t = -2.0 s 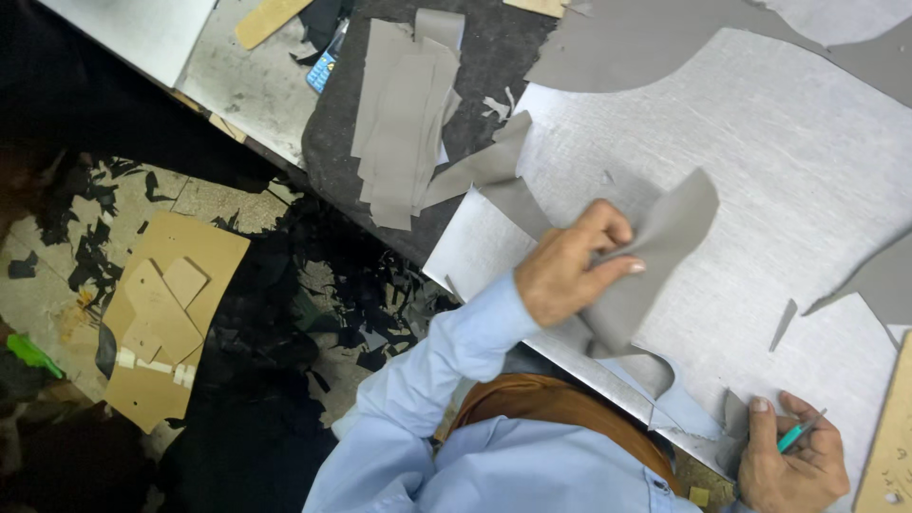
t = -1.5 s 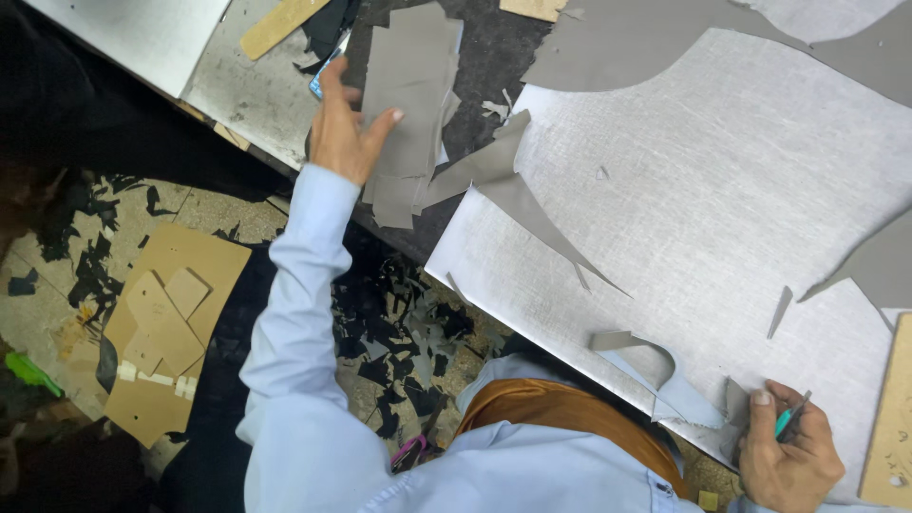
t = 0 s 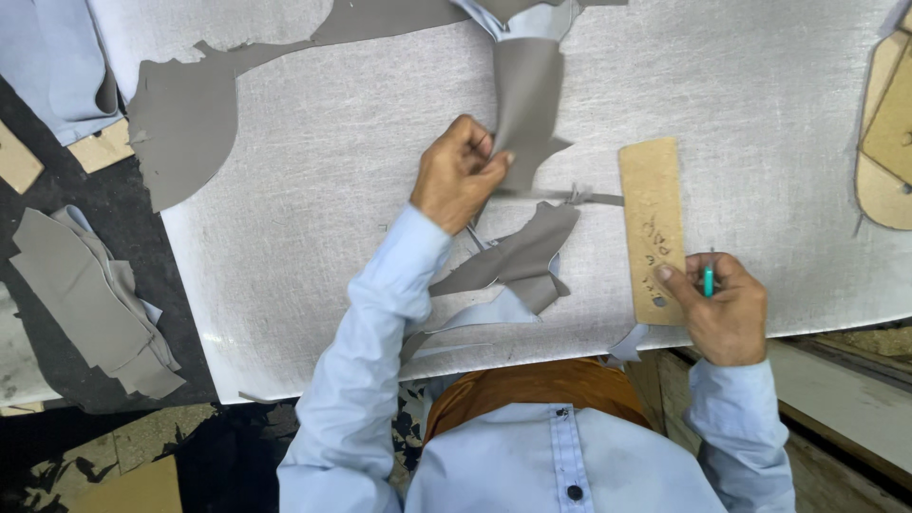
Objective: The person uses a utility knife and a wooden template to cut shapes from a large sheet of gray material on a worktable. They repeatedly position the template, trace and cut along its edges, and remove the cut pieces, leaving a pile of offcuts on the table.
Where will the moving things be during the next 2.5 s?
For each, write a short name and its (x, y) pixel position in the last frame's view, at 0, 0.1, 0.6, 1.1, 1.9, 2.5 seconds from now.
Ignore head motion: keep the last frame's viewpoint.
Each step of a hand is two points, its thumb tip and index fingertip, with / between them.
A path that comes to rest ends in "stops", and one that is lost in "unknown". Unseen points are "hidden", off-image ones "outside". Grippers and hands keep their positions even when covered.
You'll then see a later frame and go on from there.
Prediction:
teal utility knife: (708, 278) (739, 280) (665, 297) (554, 263) (600, 250) (587, 155)
rectangular wooden template with writing: (654, 231) (690, 231) (728, 194) stops
broad ragged gray leather sheet: (524, 100) (515, 170) (562, 207) (474, 309) (395, 289) (454, 171)
left hand: (505, 163)/(489, 163) (489, 208)/(472, 197) (619, 307)/(626, 285) (453, 360)/(451, 327) (280, 276)/(277, 227) (309, 246)/(306, 242)
right hand: (668, 272)/(680, 273) (696, 267)/(706, 269) (642, 301)/(636, 260) (549, 261)/(538, 237) (565, 269)/(556, 255) (592, 142)/(590, 141)

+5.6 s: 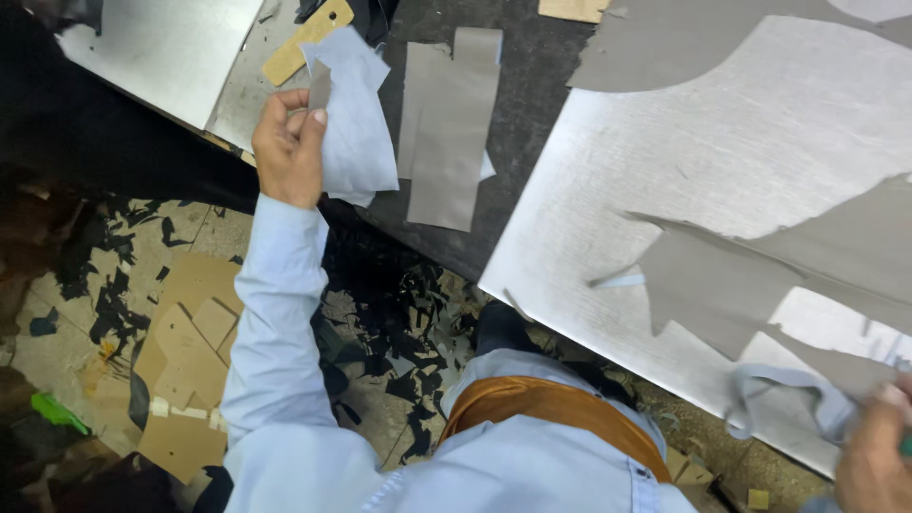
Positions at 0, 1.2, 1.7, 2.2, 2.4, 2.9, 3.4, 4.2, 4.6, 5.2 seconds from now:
teal utility knife: hidden (529, 172) (690, 382) outside outside outside outside outside outside outside
bunch of blue-backed leather pieces: (349, 121) (475, 109) stops
left hand: (321, 115)/(314, 98) (357, 147)/(341, 111) (435, 111)/(437, 82) (738, 345)/(788, 268) (729, 371)/(770, 293) (673, 341)/(696, 323) (763, 420)/(824, 349) (799, 416)/(858, 328) (795, 417)/(850, 339) (711, 381)/(750, 350)

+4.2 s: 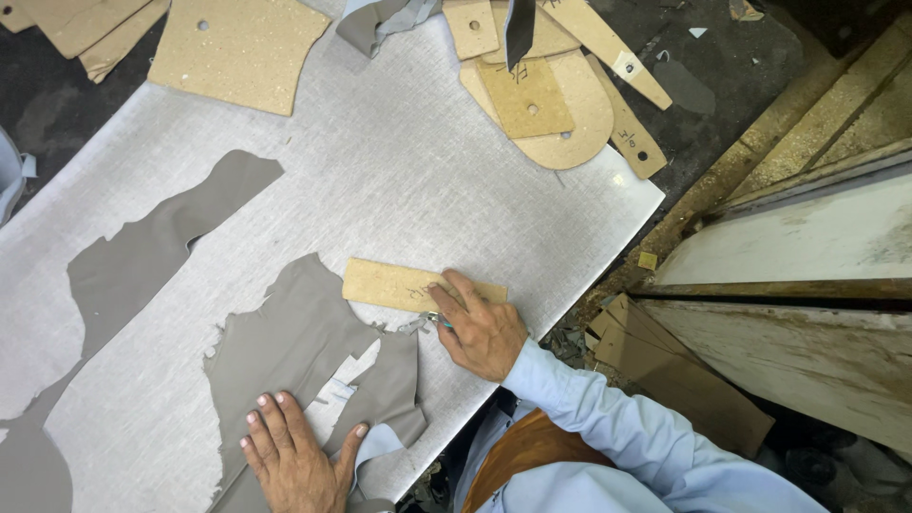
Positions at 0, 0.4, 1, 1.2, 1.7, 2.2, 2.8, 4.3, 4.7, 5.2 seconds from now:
teal utility knife: (443, 322) (455, 302) (408, 317) (325, 344) (289, 364) (274, 367) (313, 372) (332, 330) (215, 444) (333, 300)
rectangular wooden template with writing: (423, 291) (415, 286) (329, 330) (241, 365) (213, 397) (202, 416) (232, 426) (226, 438) (234, 425) (226, 421)
left hand: (360, 428)/(280, 399) (348, 447)/(277, 419) outside/(287, 485) outside/(293, 512) outside (320, 468)/(231, 474) (266, 453)/(232, 447) (355, 427)/(287, 404) (390, 422)/(316, 387) (393, 425)/(304, 388)
right hand: (442, 327)/(435, 288) (451, 305)/(450, 274) (394, 321)/(387, 293) (316, 346)/(296, 323) (290, 370)/(263, 355) (270, 374)/(247, 367) (315, 370)/(287, 364) (335, 335)/(324, 327) (243, 427)/(212, 433) (338, 288)/(327, 292)

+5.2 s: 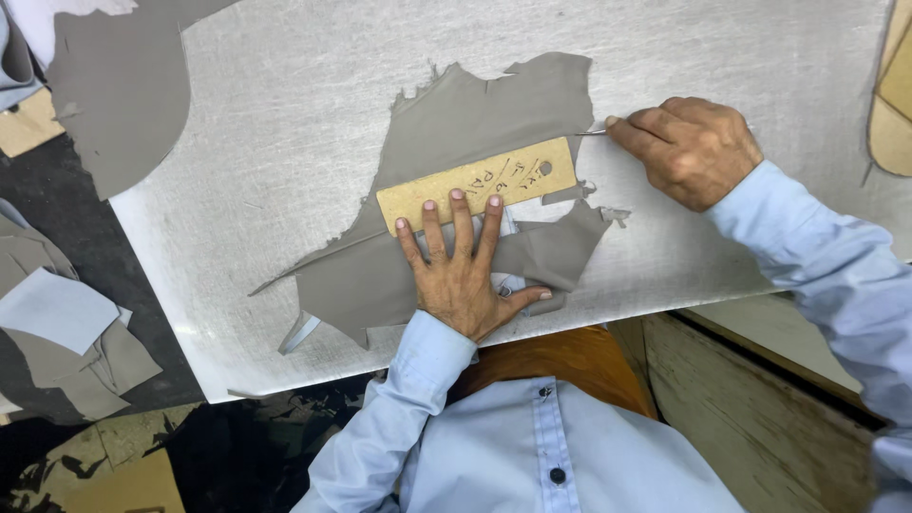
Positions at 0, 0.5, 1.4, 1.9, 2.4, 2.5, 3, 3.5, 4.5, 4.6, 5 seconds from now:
teal utility knife: (603, 133) (570, 137) (502, 202) (465, 237) (540, 197) (540, 201) (719, 191) (586, 186) (645, 202) (616, 195) (612, 178)
rectangular wooden template with writing: (477, 187) (474, 181) (554, 163) (571, 159) (523, 166) (515, 167) (510, 174) (448, 174) (515, 147) (513, 144) (510, 139)
gray leather strip: hidden hidden hidden hidden hidden hidden hidden (509, 197) (729, 162) stops
left hand: (549, 296)/(496, 201) (496, 203)/(529, 151) (548, 151)/(588, 133) (557, 157)/(594, 129) (468, 216)/(533, 149) (458, 217)/(523, 153) (471, 198)/(516, 156) (419, 242)/(381, 172) (473, 194)/(458, 133) (450, 195)/(430, 147) (448, 202)/(431, 170)
right hand: (624, 124)/(604, 120) (585, 162)/(588, 136) (449, 223)/(451, 205) (476, 266)/(469, 235) (469, 242)/(456, 234) (478, 242)/(467, 233) (706, 196)/(722, 172) (566, 182)/(593, 172) (639, 181)/(653, 149) (620, 190)/(622, 147) (622, 185)/(610, 129)

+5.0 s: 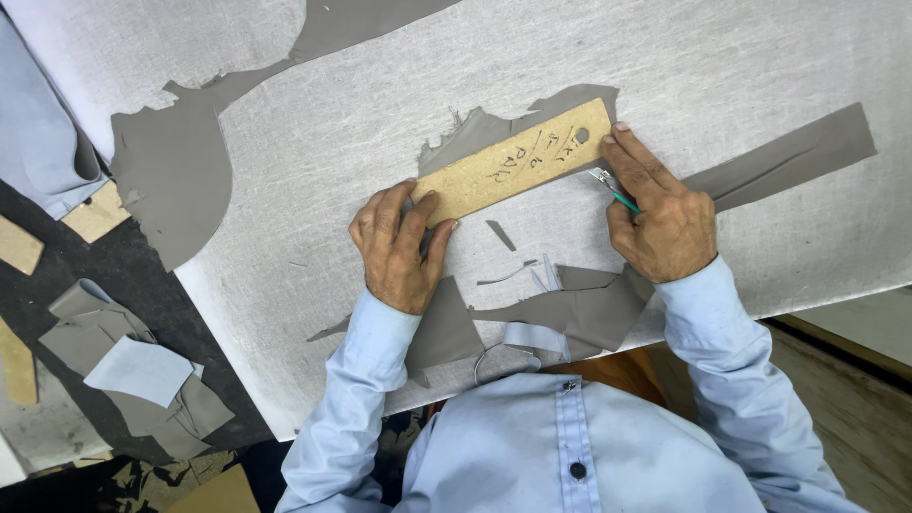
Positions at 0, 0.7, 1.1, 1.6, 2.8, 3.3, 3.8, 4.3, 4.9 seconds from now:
teal utility knife: (618, 195) (560, 146) (533, 150) (665, 86) (628, 208) (436, 215) (521, 192) (609, 170) (763, 91)
rectangular wooden template with writing: (510, 162) (511, 172) (511, 165) (510, 167) (511, 181) (520, 162) (526, 155) (509, 147) (491, 145)
left hand: (453, 228)/(433, 198) (566, 283)/(520, 199) (583, 297)/(527, 205) (587, 269)/(529, 181) (588, 269)/(556, 167) (484, 154)/(552, 130) (494, 151)/(556, 127) (488, 161)/(551, 121) (468, 169)/(526, 135)
right hand: (630, 202)/(612, 146) (570, 153)/(561, 131) (453, 192)/(423, 169) (701, 95)/(689, 84) (646, 216)/(644, 197) (453, 241)/(449, 221) (450, 259)/(440, 228) (622, 178)/(620, 167) (679, 109)/(661, 99)

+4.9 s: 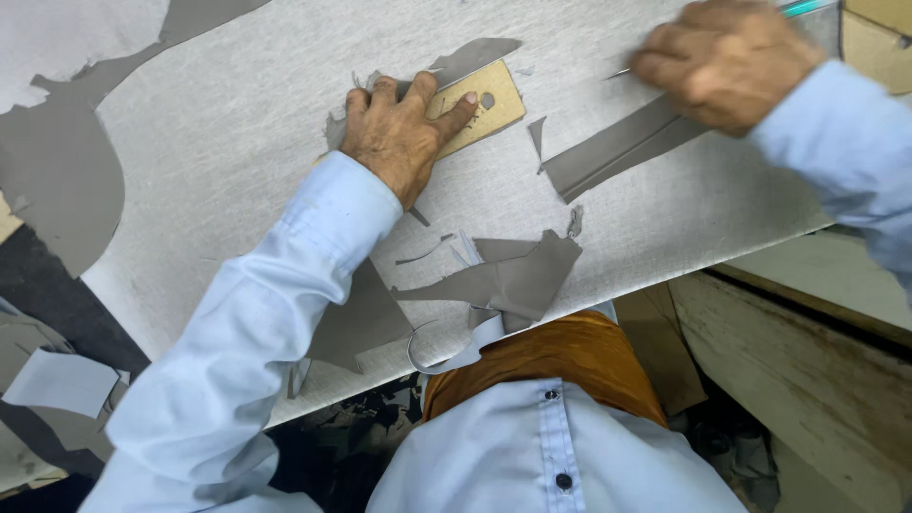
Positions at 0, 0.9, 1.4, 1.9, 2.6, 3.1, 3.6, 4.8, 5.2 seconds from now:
teal utility knife: (712, 40) (798, 171) (757, 38) (563, 284) (562, 322) (638, 110) (776, 2) outside outside
rectangular wooden template with writing: (439, 123) (504, 226) (504, 226) (504, 226) (504, 226) (571, 115) outside hidden hidden
gray leather strip: (634, 140) (634, 140) (662, 124) (462, 400) (31, 456) (78, 371) stops
gray leather strip: hidden (726, 217) (674, 133) (441, 436) outside (60, 382) stops
angular gray leather offcut: (356, 325) (356, 325) (356, 325) (356, 325) (356, 325) (424, 233) (490, 281) hidden hidden
long gray leather piece with narrow neck: (150, 54) (150, 54) (150, 54) (150, 54) (150, 54) (150, 54) (150, 54) outside (270, 56)
left hand: (417, 150)/(475, 109) (560, 237)/(557, 225) (594, 221)/(547, 155) (482, 423)/(485, 389) (180, 403)/(92, 410) (382, 244)/(349, 219) (421, 154)/(386, 129) (179, 161)/(109, 163) (161, 216)/(153, 224)
right hand: (629, 67)/(610, 58) (718, 159)/(750, 133) (709, 69)/(746, 55) (488, 313)/(480, 267) (530, 310)/(529, 283) (612, 141)/(629, 76) (714, 21)/outside outside outside

